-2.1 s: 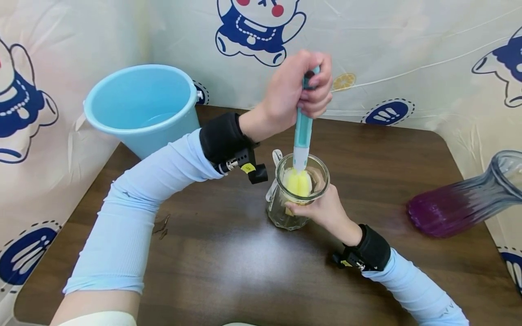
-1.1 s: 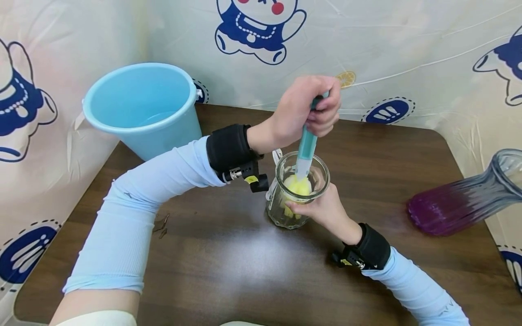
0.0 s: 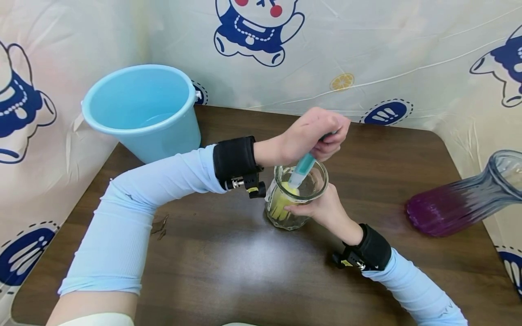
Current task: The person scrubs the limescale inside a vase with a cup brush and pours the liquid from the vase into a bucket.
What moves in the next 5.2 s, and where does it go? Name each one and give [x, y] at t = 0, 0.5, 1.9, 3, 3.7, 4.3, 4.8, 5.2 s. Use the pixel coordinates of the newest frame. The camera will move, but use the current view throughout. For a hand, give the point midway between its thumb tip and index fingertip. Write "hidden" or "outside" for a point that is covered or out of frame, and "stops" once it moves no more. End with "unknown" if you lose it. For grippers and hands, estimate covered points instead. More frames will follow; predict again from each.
cup brush with teal handle and yellow sponge head: [298, 177] [298, 178] [299, 180] [303, 165] [302, 175] [299, 158] [299, 164] [301, 175]
left hand: [326, 132] [327, 136] [343, 159] [313, 130] [309, 144] [291, 103] [291, 103] [302, 120]

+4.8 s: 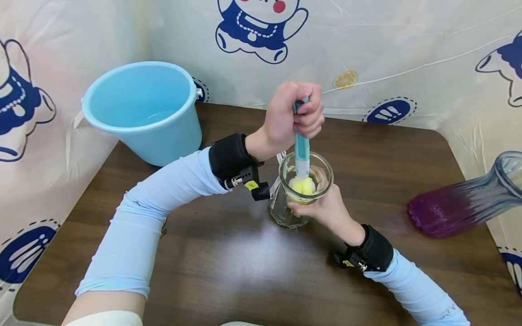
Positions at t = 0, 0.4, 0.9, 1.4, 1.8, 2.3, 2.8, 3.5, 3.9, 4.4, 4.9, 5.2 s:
cup brush with teal handle and yellow sponge head: [303, 165] [305, 176] [301, 151] [303, 147] [300, 167] [301, 173] [310, 147] [299, 175] [300, 177] [313, 157] [311, 172] [302, 181]
left hand: [295, 102] [307, 120] [294, 70] [302, 59] [307, 101] [311, 106] [328, 66] [328, 121] [331, 120] [355, 90] [362, 131] [346, 151]

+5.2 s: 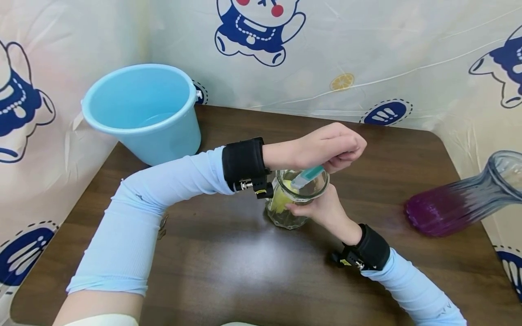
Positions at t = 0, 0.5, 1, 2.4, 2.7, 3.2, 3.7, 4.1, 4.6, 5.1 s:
cup brush with teal handle and yellow sponge head: [300, 180] [303, 179] [305, 176] [289, 161] [293, 170] [293, 179] [286, 158] [290, 150] [295, 174] [297, 174]
left hand: [343, 151] [343, 153] [327, 154] [260, 112] [277, 127] [280, 138] [259, 101] [269, 76] [290, 116] [295, 117]

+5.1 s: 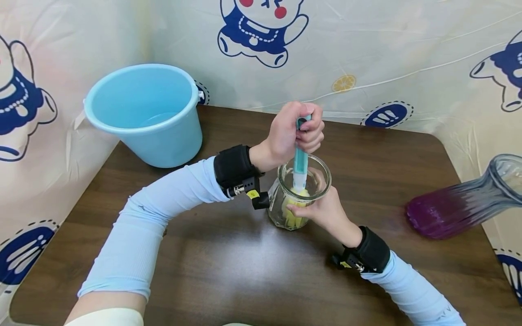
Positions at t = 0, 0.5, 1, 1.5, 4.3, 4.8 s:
cup brush with teal handle and yellow sponge head: [300, 176] [302, 153] [307, 152] [308, 162] hidden hidden
left hand: [298, 119] [296, 78] [319, 69] [333, 92] unknown

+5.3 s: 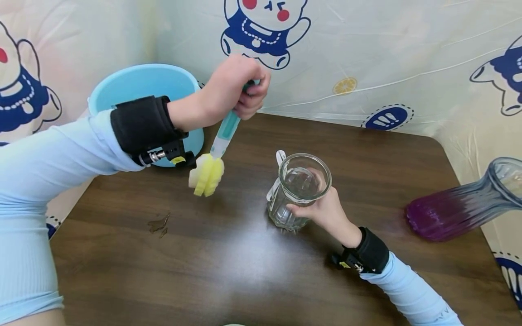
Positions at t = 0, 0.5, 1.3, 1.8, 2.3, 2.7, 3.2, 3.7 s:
cup brush with teal handle and yellow sponge head: [220, 145] [198, 170] [205, 174] [208, 178] stops
left hand: [246, 83] [227, 121] [242, 135] [237, 150] [236, 151] [237, 150] [249, 122] [197, 64]

